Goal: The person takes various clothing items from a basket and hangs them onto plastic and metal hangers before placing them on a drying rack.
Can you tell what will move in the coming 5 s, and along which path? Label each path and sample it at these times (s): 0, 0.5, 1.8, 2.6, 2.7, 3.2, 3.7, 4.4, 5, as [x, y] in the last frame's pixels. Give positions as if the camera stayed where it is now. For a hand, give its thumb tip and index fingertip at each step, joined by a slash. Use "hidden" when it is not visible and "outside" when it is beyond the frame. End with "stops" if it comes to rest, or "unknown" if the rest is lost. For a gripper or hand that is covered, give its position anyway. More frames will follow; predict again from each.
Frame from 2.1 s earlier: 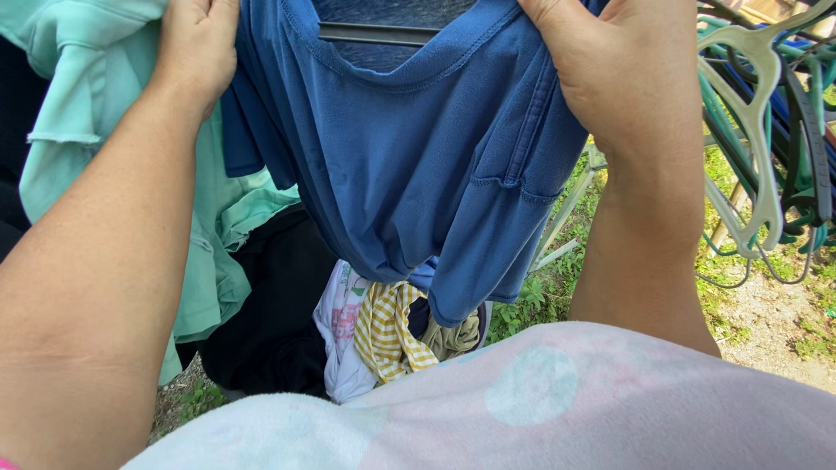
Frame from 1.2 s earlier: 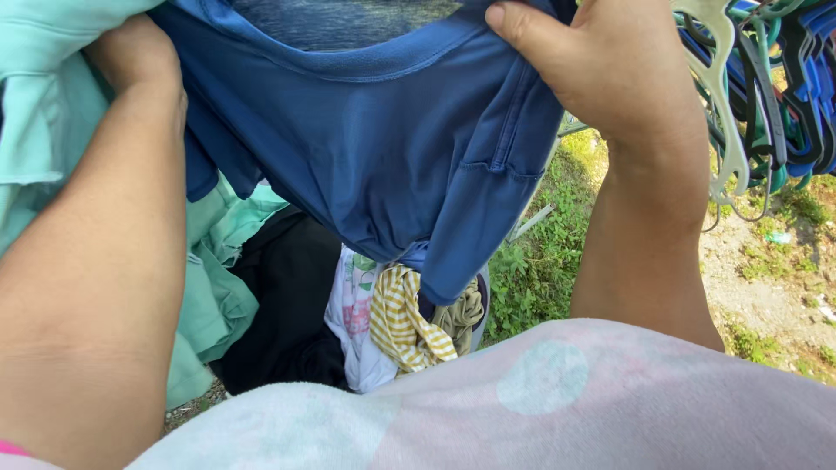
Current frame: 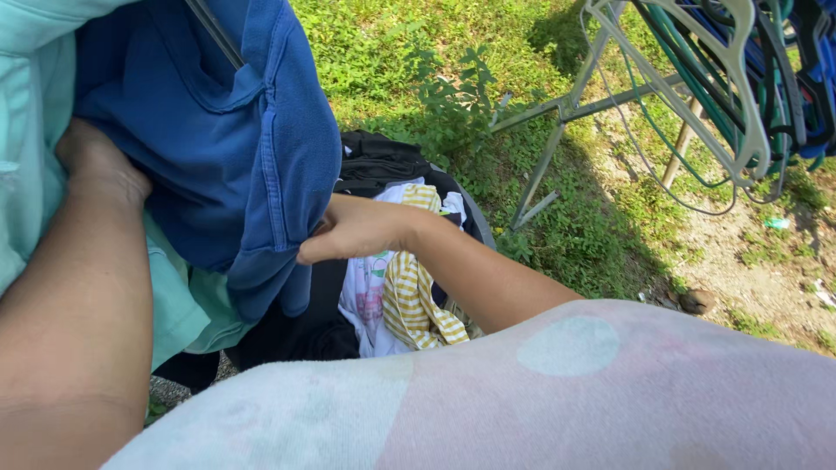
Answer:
blue t-shirt: [216, 150] [214, 116] [101, 118] [87, 134] [77, 142] [53, 106] stops
white printed t-shirt: [372, 294] [372, 294] [372, 294] [366, 254] [362, 260] [323, 252] [359, 150] [382, 182] [350, 149]
left hand: [60, 105]/[102, 83] [335, 261]/[313, 216] [186, 199]/[155, 165] [163, 325]/[141, 312] [171, 339]/[140, 324] [367, 268]/[349, 195] [369, 134]/[373, 99] [384, 103]/[389, 36] outside
right hand: [302, 256]/[278, 225] [184, 110]/[189, 7] [400, 313]/[382, 265] [382, 286]/[386, 278] [384, 280]/[390, 276] [375, 182]/[383, 183] [410, 71]/[408, 67] [442, 27]/[443, 43] [414, 168]/[408, 159]

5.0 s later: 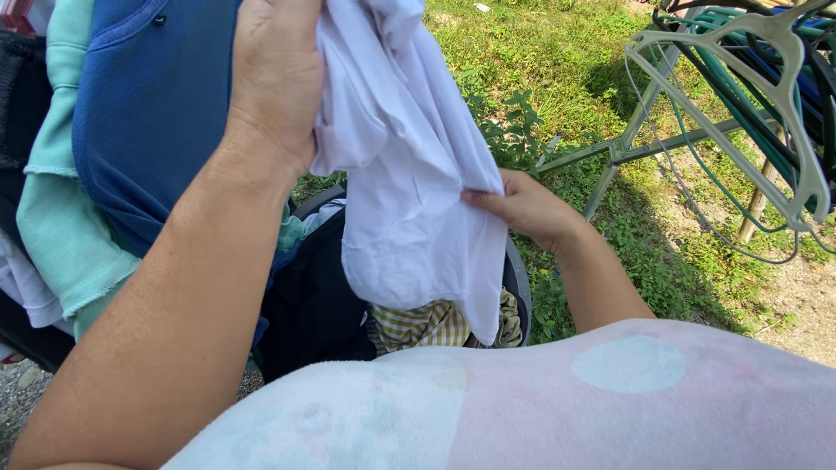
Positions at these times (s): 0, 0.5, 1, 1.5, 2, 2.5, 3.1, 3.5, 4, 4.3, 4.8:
white printed t-shirt: [411, 176] [438, 141] [397, 211] [457, 193] [465, 203] [460, 206] [503, 211] [554, 224] [510, 239] [515, 247] [503, 241]
left hand: outside [283, 42]/[329, 63] [403, 83]/[410, 56] [448, 88]/[447, 77] [469, 113]/[464, 124] [372, 118]/[373, 75] [474, 46]/[492, 65] [557, 31]/[579, 47] [594, 72]/[601, 88] [592, 76]/[599, 92] [555, 77]/[566, 92]
right hand: [461, 197]/[455, 188] [611, 27]/[533, 19] [452, 125]/[463, 76] [565, 52]/[516, 57] [549, 100]/[516, 100] [578, 92]/[610, 61] [669, 111]/[667, 100] [760, 145]/[760, 135] outside [811, 96]/[826, 96] outside

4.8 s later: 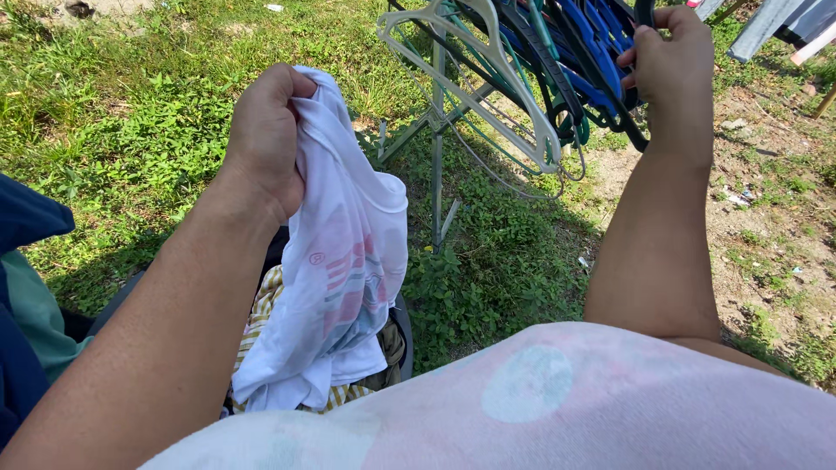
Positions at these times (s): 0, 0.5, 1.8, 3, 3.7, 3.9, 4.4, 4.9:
white printed t-shirt: [337, 255] [324, 267] [266, 270] [263, 269] [211, 248] [231, 244] [207, 272] [154, 330]
black plastic hanger: [640, 65] [661, 68] [138, 153] [147, 86] hidden hidden hidden hidden
left hand: [307, 83]/[325, 95] [282, 106]/[288, 114] [57, 150]/[82, 158] [120, 143]/[59, 115] unknown
right hand: [643, 31]/[640, 20] [739, 8]/[717, 11] [274, 182]/[282, 177] [238, 79]/[237, 78] [261, 78]/[237, 43] [190, 89]/[161, 69] [74, 174]/[45, 126] [85, 281]/[63, 166]

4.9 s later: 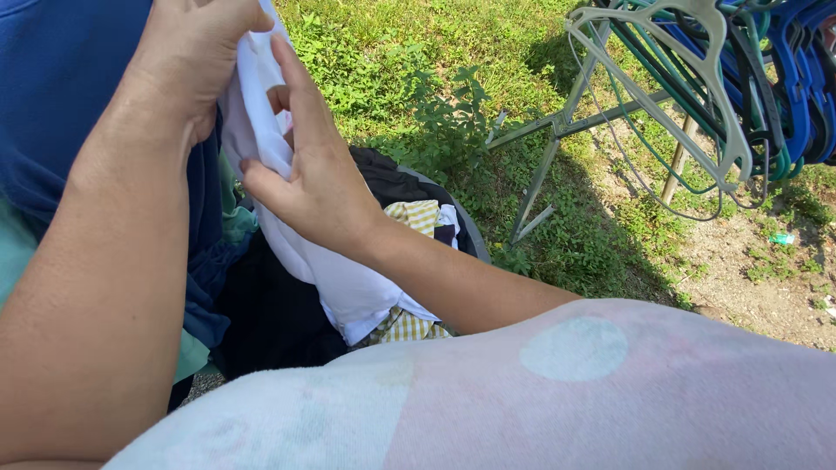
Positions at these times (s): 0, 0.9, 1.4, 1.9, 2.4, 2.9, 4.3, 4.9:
white printed t-shirt: [294, 235] [183, 174] [269, 209] [183, 184] [155, 150] [196, 147] [172, 120] [113, 122]
left hand: [248, 9]/outside [133, 37]/[110, 8] unknown
right hand: [260, 172]/[285, 65] [229, 167]/[219, 140] [299, 332]/[299, 313] [270, 141]/[289, 106] [192, 29]/[194, 33] [238, 97]/[243, 111] [279, 252]/[279, 253] [222, 298]/[221, 298]

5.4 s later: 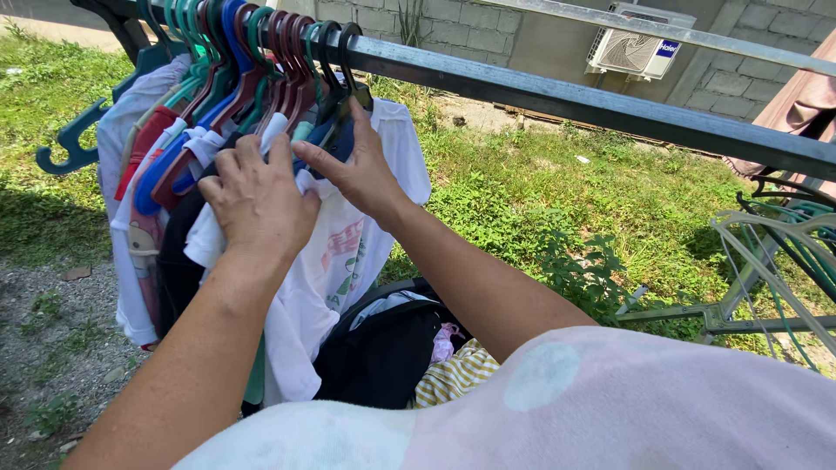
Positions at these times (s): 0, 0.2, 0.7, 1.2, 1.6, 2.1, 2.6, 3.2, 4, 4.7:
white printed t-shirt: [333, 255] [341, 244] [348, 247] [374, 235] stops
black plastic hanger: [355, 94] [349, 95] [359, 108] [355, 125] [352, 139] [349, 156] [349, 156] hidden hidden hidden
yellow checked shorts: [457, 373] [457, 373] [457, 373] [462, 357] [473, 378] [513, 331] [500, 336] [517, 280] [515, 313] [506, 305]
left hand: [317, 199]/[274, 135] [330, 185]/[279, 135] [288, 162]/[262, 130] [331, 183]/[327, 137] [363, 190]/[359, 146] [464, 301]/[468, 303] [510, 243]/[511, 256] [496, 189]/[472, 199] [431, 262]/[418, 254] [460, 177]/[455, 172]
right hand: [304, 150]/[352, 96] [303, 141]/[346, 100] [339, 140]/[362, 123] [454, 385]/[462, 341] [479, 367]/[476, 356] [571, 265]/[558, 259] [530, 287]/[513, 243] [647, 231]/[654, 229] [627, 292]/[631, 297] [639, 302]/[652, 307]

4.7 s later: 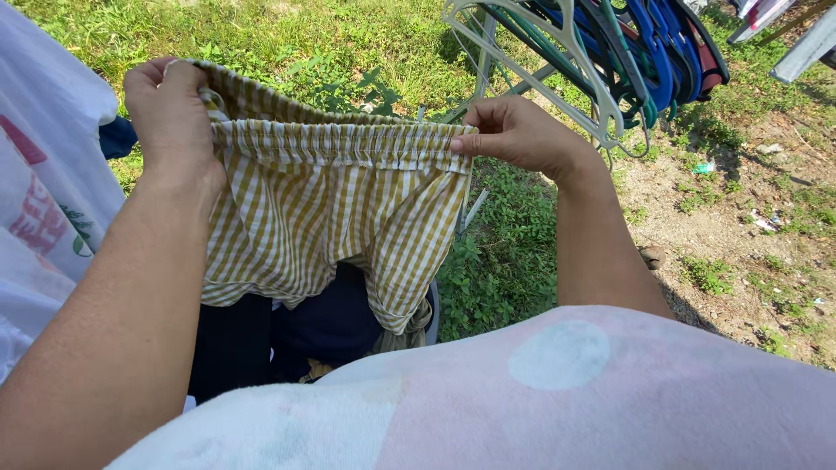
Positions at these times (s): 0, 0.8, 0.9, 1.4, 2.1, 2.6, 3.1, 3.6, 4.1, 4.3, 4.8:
yellow checked shorts: [333, 209] [362, 234] [353, 234] [351, 240] [344, 241] [342, 242] [340, 248] [338, 256] [339, 264] [322, 255] [313, 248]
green wire hanger: hidden hidden hidden [629, 71] [626, 74] [627, 64] [482, 164] [475, 197] [335, 162] [323, 150] [344, 107]
left hand: [187, 65]/[176, 58] [308, 110]/[305, 112] [314, 127]/[307, 129] [321, 134]/[314, 131] [319, 139]/[316, 135] [316, 141]/[315, 140] [299, 148]/[299, 158] [294, 166]/[297, 178] [260, 171]/[282, 199] [252, 160]/[270, 199] [236, 143]/[251, 174]
right hand: [454, 149]/[467, 149] [586, 25]/[605, 8] [597, 27]/outside [544, 24]/[554, 14] [554, 34]/[572, 19] outside [499, 130]/[502, 134] [494, 167]/[486, 176] [386, 170]/[373, 170] [395, 159]/[375, 164] [428, 105]/[402, 114]

